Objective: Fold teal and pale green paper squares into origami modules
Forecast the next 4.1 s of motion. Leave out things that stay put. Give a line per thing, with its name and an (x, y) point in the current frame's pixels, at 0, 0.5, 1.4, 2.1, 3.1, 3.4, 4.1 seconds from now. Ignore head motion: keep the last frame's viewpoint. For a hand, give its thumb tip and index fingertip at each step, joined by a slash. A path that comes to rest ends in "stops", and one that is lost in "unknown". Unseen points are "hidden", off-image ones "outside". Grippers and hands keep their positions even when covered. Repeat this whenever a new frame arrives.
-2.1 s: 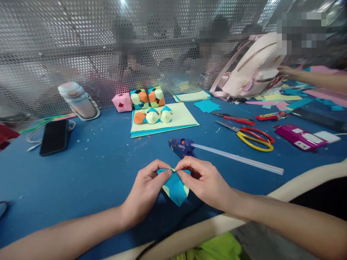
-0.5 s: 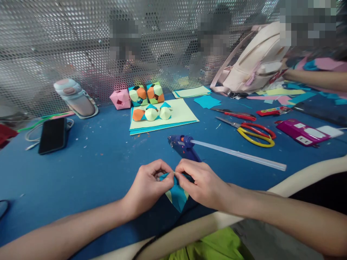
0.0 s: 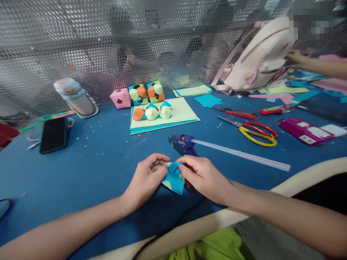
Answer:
teal and pale green origami module: (174, 178) (173, 170) (168, 166) hidden (165, 171) (181, 151) (187, 122)
blue hot glue gun: (183, 144) (183, 144) (184, 147) (140, 142) (100, 142) stops
left hand: (169, 164)/(170, 163) (169, 161)/(169, 168) (170, 158)/(174, 162) (188, 174)/(189, 183) (165, 160)/(166, 166) (178, 147)/(179, 150) (136, 172)/(139, 165)
right hand: (179, 166)/(175, 171) (179, 166)/(183, 175) (195, 158)/(194, 149) (143, 147)/(143, 149) (149, 139)/(148, 145) (173, 145)/(173, 146) (181, 118)/(178, 122)

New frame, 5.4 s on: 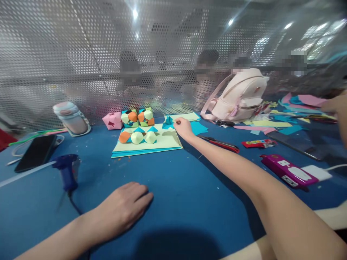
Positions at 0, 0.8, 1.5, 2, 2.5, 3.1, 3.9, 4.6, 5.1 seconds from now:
teal and pale green origami module: (169, 123) (160, 137) stops
teal paper square: (198, 128) (195, 121) (152, 172) (160, 190) (159, 194) (158, 194) (164, 187) (155, 175) (156, 174)
left hand: (146, 202)/(152, 203) (162, 210)/(168, 213) (148, 171)/(151, 165) (150, 176)/(149, 163) (151, 176)/(152, 166) (152, 175)/(152, 166) (150, 169)/(151, 165) (142, 166)/(141, 164) (136, 160)/(139, 161)
right hand: (171, 125)/(173, 122) (195, 122)/(196, 119) (166, 176)/(159, 173) (171, 156)/(168, 160) (193, 130)/(195, 126) unknown

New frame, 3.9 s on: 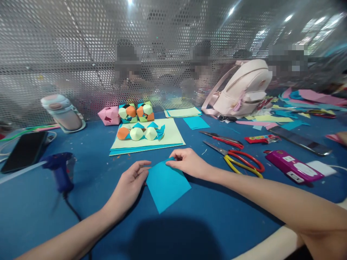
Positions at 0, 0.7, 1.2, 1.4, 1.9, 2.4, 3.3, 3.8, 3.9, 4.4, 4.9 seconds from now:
teal paper square: (167, 185) (157, 173) (157, 173) (158, 169) (161, 182) (157, 189) stops
left hand: (153, 168)/(153, 163) (143, 164)/(143, 161) (137, 158)/(140, 159) (132, 154)/(141, 157) (149, 172)/(152, 168) (140, 176)/(149, 174) (140, 173)/(143, 178) stops
right hand: (167, 163)/(171, 165) (166, 192)/(159, 177) (171, 175)/(165, 175) (169, 163)/(168, 165) (166, 170)/(168, 172) (166, 191)/(159, 192) (164, 199)/(157, 197) (164, 200)/(157, 200) (163, 200)/(157, 200) (162, 201)/(157, 200) (160, 202)/(157, 201)

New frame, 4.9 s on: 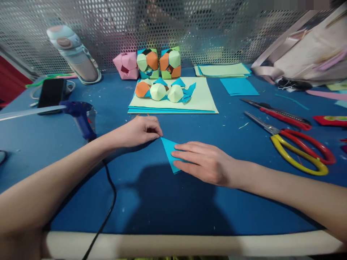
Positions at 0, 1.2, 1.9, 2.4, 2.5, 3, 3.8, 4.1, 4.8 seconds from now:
teal paper square: (174, 154) (174, 154) (174, 156) (174, 155) (173, 154) (172, 151) (178, 155) (180, 155) (182, 155)
left hand: (159, 134)/(161, 139) (160, 135)/(162, 138) (160, 156)/(164, 165) (155, 144)/(154, 150) (154, 144)/(153, 150) (163, 170)/(166, 179) (169, 178)/(167, 181) stops
right hand: (180, 168)/(176, 166) (179, 169)/(176, 167) (178, 167)/(173, 163) (181, 168)/(175, 167) (180, 169)/(175, 167) (179, 166)/(173, 161) (201, 158)/(182, 151) (188, 148)/(174, 148) (220, 174)/(202, 166)

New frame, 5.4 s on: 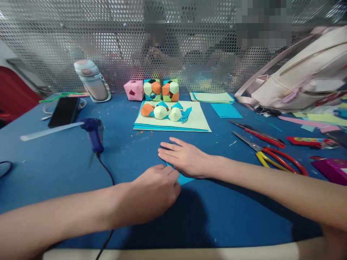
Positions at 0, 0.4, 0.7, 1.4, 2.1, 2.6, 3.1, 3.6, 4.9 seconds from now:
teal paper square: (183, 175) (184, 169) (187, 172) (188, 166) (193, 169) (189, 166) (192, 167) (196, 170) (190, 171)
left hand: (170, 192)/(168, 193) (172, 190)/(169, 194) (175, 183)/(180, 173) (173, 158)/(177, 141) (175, 168)/(182, 142) (173, 168)/(180, 142) (174, 172)/(185, 146) (174, 170)/(192, 152) (170, 157)/(180, 149)
right hand: (173, 164)/(160, 157) (217, 186)/(202, 178) (195, 182)/(188, 162) (194, 155)/(203, 167) (196, 157)/(197, 155) (197, 160)/(200, 158) (200, 162)/(200, 160) (199, 165)/(193, 154) (200, 178)/(196, 179)

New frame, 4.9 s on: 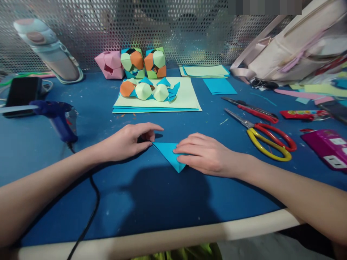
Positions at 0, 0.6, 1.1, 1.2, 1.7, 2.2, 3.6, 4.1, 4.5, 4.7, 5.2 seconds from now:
right hand: (184, 160)/(180, 162) (187, 157)/(179, 155) (188, 152)/(178, 150) (187, 157)/(178, 155) (186, 159)/(178, 156) (188, 157)/(179, 154) (186, 146)/(181, 149) (180, 163)/(176, 163) (179, 162)/(173, 162) (179, 163)/(173, 163) (175, 163)/(172, 163)

